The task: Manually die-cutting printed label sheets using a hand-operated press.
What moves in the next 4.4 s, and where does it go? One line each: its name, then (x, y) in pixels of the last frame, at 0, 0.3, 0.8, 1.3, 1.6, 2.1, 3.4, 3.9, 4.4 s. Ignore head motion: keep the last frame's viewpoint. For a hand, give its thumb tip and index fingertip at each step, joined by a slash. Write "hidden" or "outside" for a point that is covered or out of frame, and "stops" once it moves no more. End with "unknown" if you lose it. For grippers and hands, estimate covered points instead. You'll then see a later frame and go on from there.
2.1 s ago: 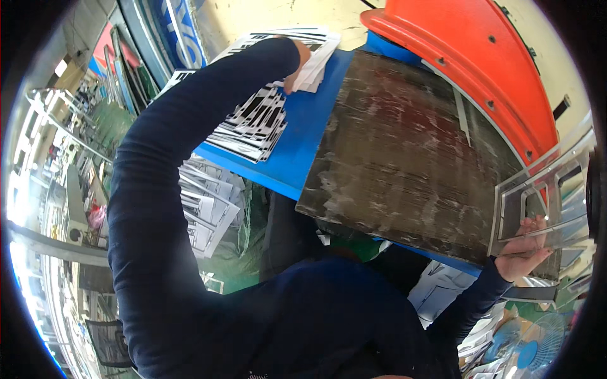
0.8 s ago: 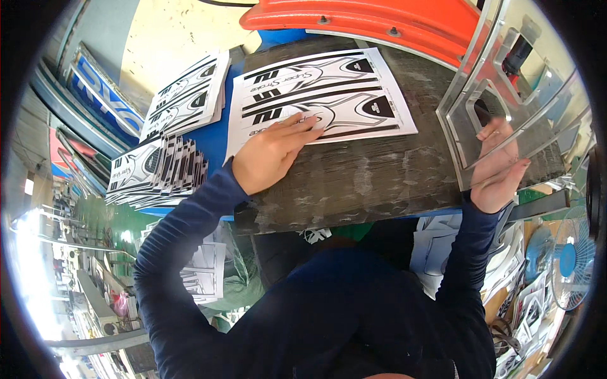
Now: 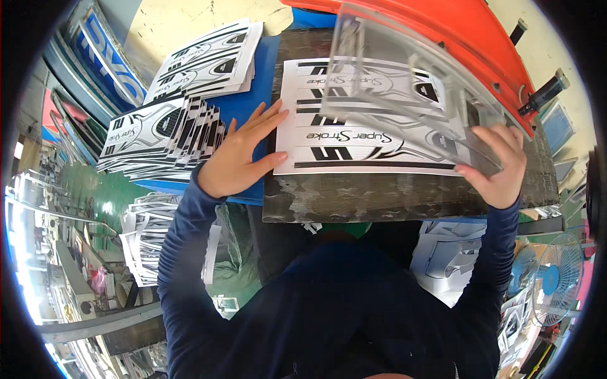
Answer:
clear acrylic cutting die: (413, 95) (365, 131) (362, 137) (363, 137) (372, 144) (382, 147) (379, 149) (379, 145) (367, 142)
left hand: (284, 155)/(287, 111) (285, 173)/(272, 110) (292, 194)/(278, 113) (292, 196)/(281, 115) (278, 198)/(274, 119) (268, 200)/(263, 121) unknown
right hand: (459, 170)/(479, 130) (414, 183)/(427, 144) (408, 189)/(418, 150) (409, 190)/(419, 150) (442, 187)/(460, 110) (439, 194)/(458, 122) stops

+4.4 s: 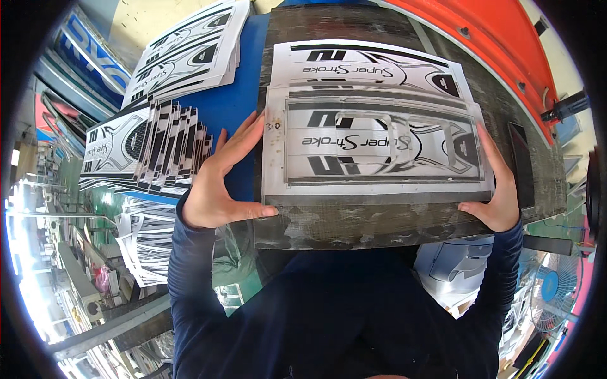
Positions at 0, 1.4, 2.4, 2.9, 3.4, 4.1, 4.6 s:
clear acrylic cutting die: (377, 147) (362, 148) hidden hidden hidden (319, 145) (319, 145)
red press swing head with handles: (493, 47) outside (418, 19) (416, 76) (399, 78) (428, 51) outside
left hand: (272, 217)/(264, 118) (292, 182)/(253, 92) unknown

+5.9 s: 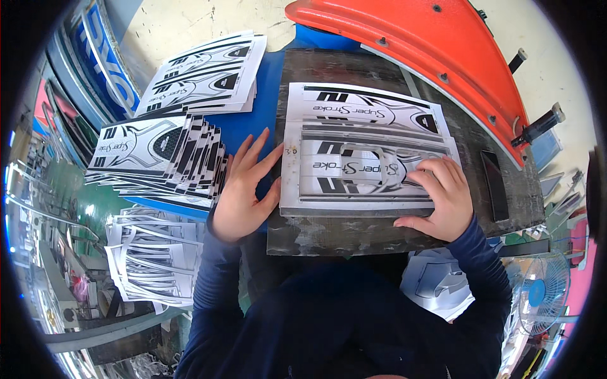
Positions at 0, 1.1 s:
black-and-white printed label sheet: (368, 137) (375, 148)
clear acrylic cutting die: (365, 171) (518, 142)
left hand: (273, 184)/(284, 146) (372, 201)/(384, 168)
right hand: (397, 221)/(415, 177) (520, 196)/(490, 158)

